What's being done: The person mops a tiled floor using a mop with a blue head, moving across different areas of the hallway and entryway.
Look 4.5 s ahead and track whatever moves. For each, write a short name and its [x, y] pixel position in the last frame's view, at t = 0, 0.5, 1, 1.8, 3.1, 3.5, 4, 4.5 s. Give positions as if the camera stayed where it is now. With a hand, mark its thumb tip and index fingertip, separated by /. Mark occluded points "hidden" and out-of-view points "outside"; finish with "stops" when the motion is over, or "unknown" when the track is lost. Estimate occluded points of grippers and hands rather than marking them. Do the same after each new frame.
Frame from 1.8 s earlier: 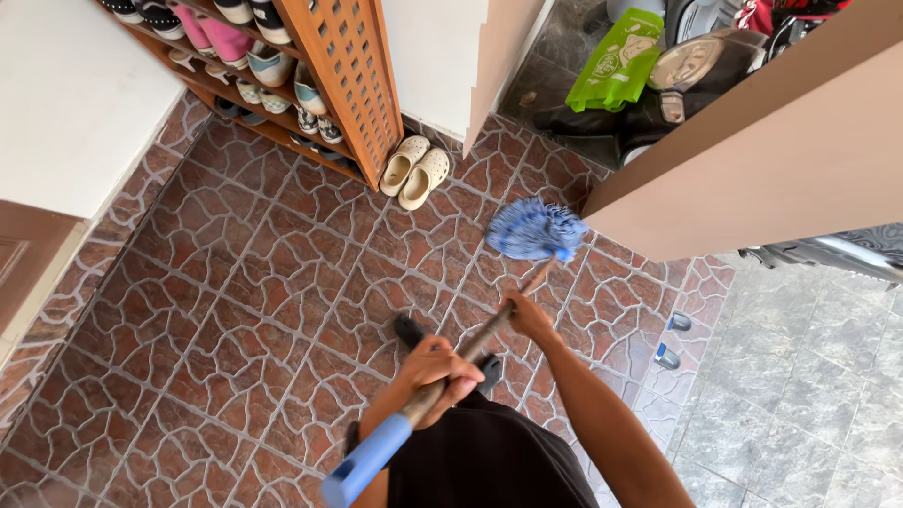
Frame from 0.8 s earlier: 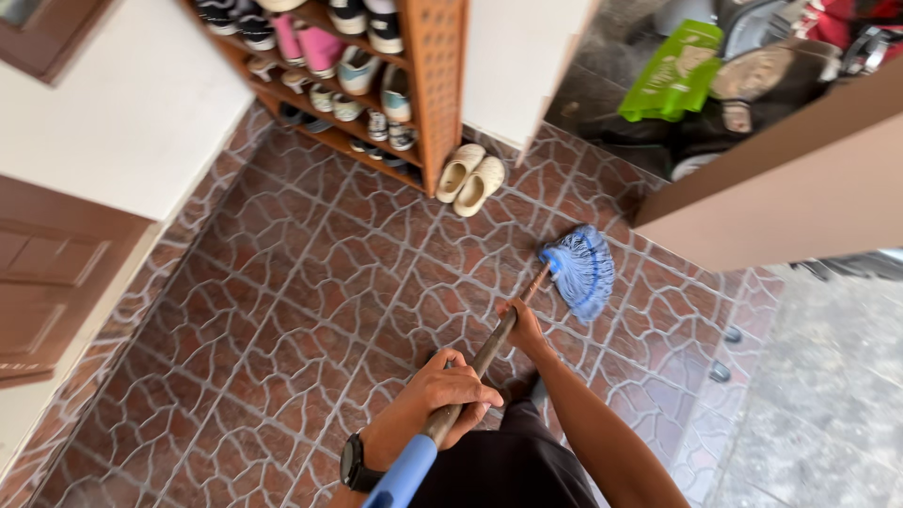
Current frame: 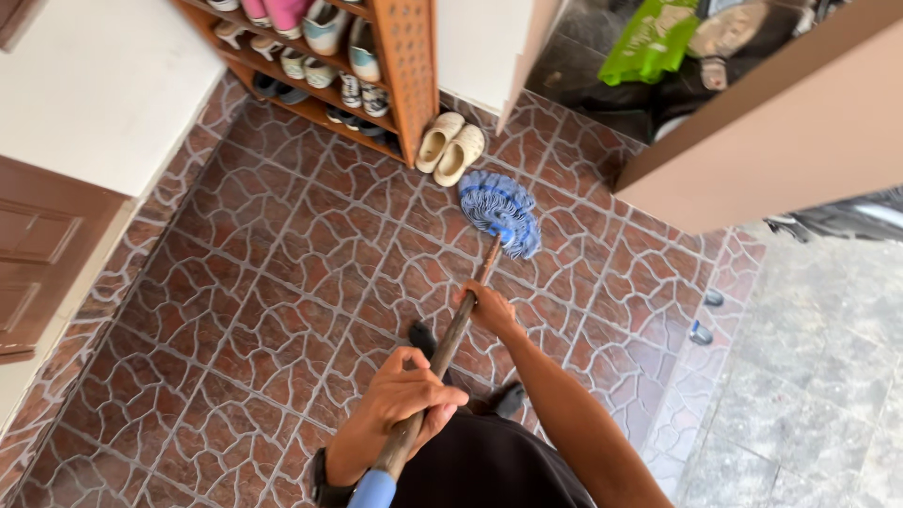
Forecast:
mop with blue head and wooden handle: [454, 332] [606, 361] [574, 382] [339, 351] [560, 450] [499, 451] [331, 425] [236, 478]
left hand: [456, 399]/[460, 398] [622, 439]/[632, 432] [574, 443]/[575, 439] [284, 458]/[291, 446] outside outside outside outside
right hand: [457, 301]/[461, 295] [610, 327]/[611, 319] [575, 355]/[582, 347] [362, 314]/[367, 303] [567, 418]/[572, 407] [512, 407]/[520, 402] [369, 363]/[378, 349] [285, 423]/[291, 410]

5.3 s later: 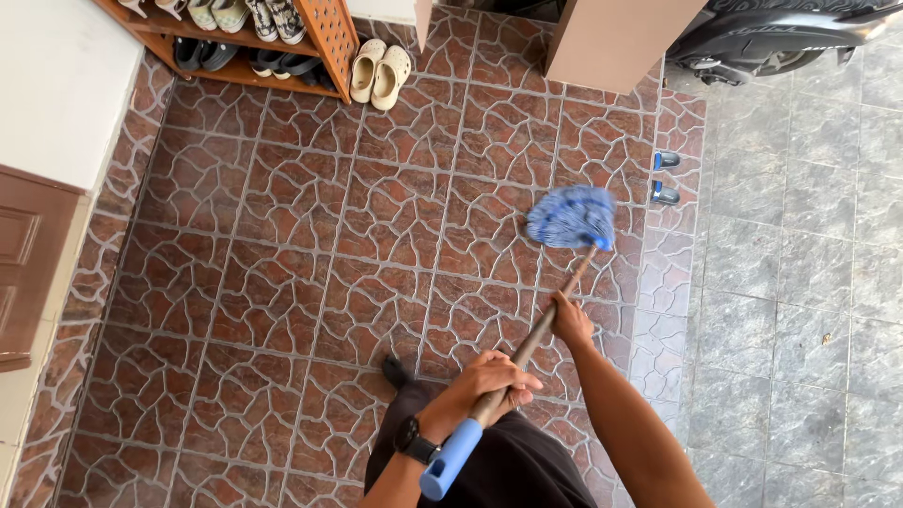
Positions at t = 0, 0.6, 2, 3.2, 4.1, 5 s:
mop with blue head and wooden handle: [536, 334] [404, 370] [451, 437] outside outside outside
left hand: [529, 399]/[533, 393] [363, 446]/[370, 443] outside outside outside outside
right hand: [543, 310]/[547, 297] [426, 328]/[435, 320] [470, 387]/[470, 375] [311, 457]/[304, 447] [373, 506]/[375, 492] outside

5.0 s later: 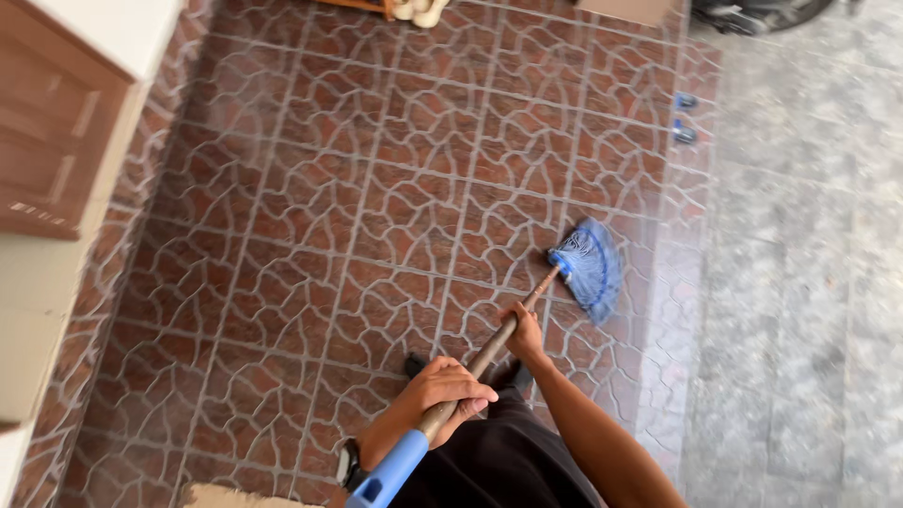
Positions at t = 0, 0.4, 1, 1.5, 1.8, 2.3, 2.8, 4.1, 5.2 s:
mop with blue head and wooden handle: [494, 346] [358, 352] [349, 417] [511, 417] [523, 435] [416, 450] [274, 483] [512, 496] outside
left hand: [485, 402]/[491, 398] [329, 442]/[334, 431] outside outside outside outside outside outside outside
right hand: [502, 318]/[504, 312] [377, 312]/[377, 305] [359, 379]/[367, 370] [517, 376]/[517, 363] [536, 400]/[539, 391] [442, 398]/[443, 391] [290, 432]/[306, 419] [527, 448]/[536, 433] [310, 446]/[312, 435]

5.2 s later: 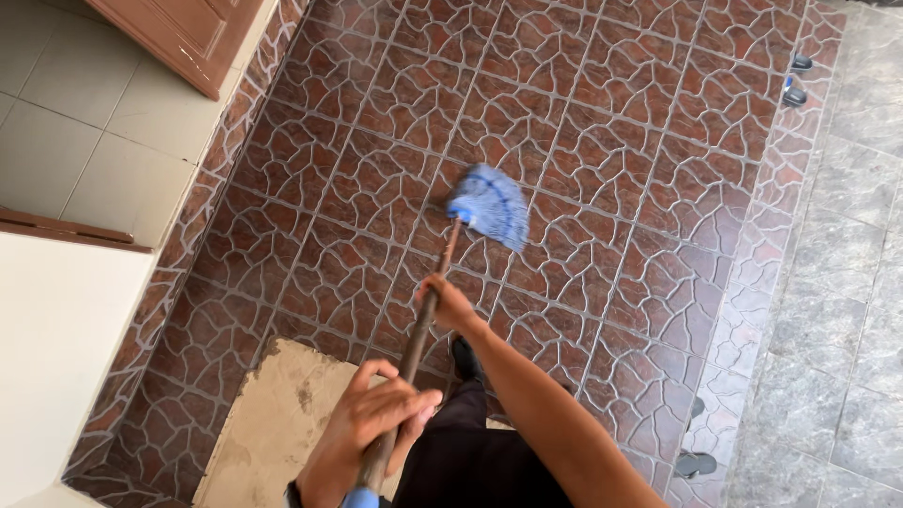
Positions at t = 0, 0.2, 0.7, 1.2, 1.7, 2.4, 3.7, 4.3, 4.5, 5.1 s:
mop with blue head and wooden handle: [420, 329] [401, 348] [532, 353] [620, 394] [521, 392] [338, 405] [582, 435] [441, 441] [379, 436] [289, 489]
left hand: [426, 414]/[440, 392] [402, 436]/[411, 420] [552, 424]/[561, 415] [626, 454]/[632, 447] [505, 458]/[515, 453] outside [571, 495]/[580, 492] outside outside outside
right hand: [420, 300]/[422, 292] [394, 324]/[405, 315] [523, 325]/[525, 318] [616, 372]/[624, 360] [531, 361]/[535, 354] [345, 365]/[357, 359] [587, 407]/[590, 400] [466, 394]/[470, 388] [413, 382]/[416, 376] [312, 433]/[327, 424]

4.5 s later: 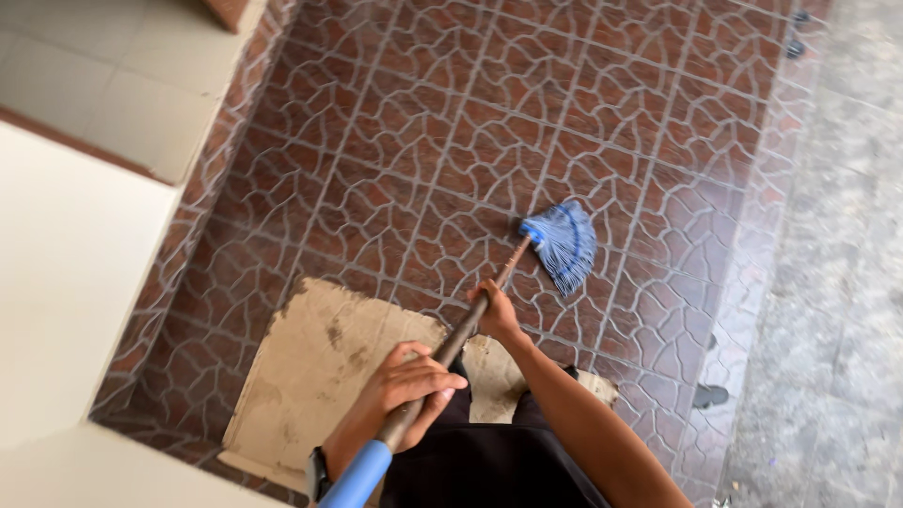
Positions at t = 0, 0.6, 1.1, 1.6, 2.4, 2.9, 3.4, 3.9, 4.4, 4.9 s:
mop with blue head and wooden handle: [464, 327] [391, 368] [551, 362] [621, 394] [394, 384] [323, 429] [516, 417] [567, 436] [389, 413] [297, 430]
left hand: [447, 389]/[458, 385] [365, 448]/[375, 436] [563, 431]/[573, 425] [623, 448]/[627, 444] [335, 481]/[347, 479] outside [497, 499]/[507, 497] [554, 499]/[566, 502] outside outside
right hand: [474, 298]/[476, 291] [386, 338]/[398, 332] [539, 333]/[542, 327] [618, 369]/[620, 363] [415, 342]/[422, 337] [337, 390]/[352, 383] [527, 386]/[524, 379] [566, 397]/[576, 398] [405, 370]/[417, 370] [308, 403]/[321, 391]

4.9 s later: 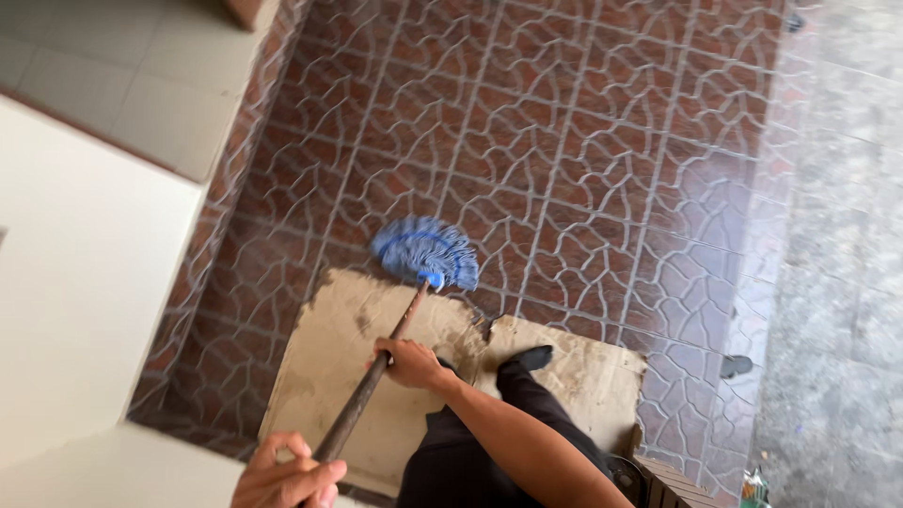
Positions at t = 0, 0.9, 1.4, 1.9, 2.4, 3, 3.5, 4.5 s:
mop with blue head and wooden handle: [370, 381] [654, 374] [738, 447] [752, 439] [764, 308] [708, 194] [740, 353] [790, 206]
left hand: [336, 476]/[335, 462] [694, 428]/[719, 428] [827, 487]/[853, 499] [829, 452]/[863, 468] [795, 315]/[824, 324] [757, 165]/[777, 167] [763, 322]/[786, 335] [854, 164]/[875, 171]
right hand: [367, 365]/[378, 355] [612, 350]/[620, 350] [685, 419]/[682, 426] [704, 421]/[706, 427] [726, 301]/[736, 305] [670, 207]/[670, 218] [705, 357]/[700, 365] [746, 225]/[744, 231]

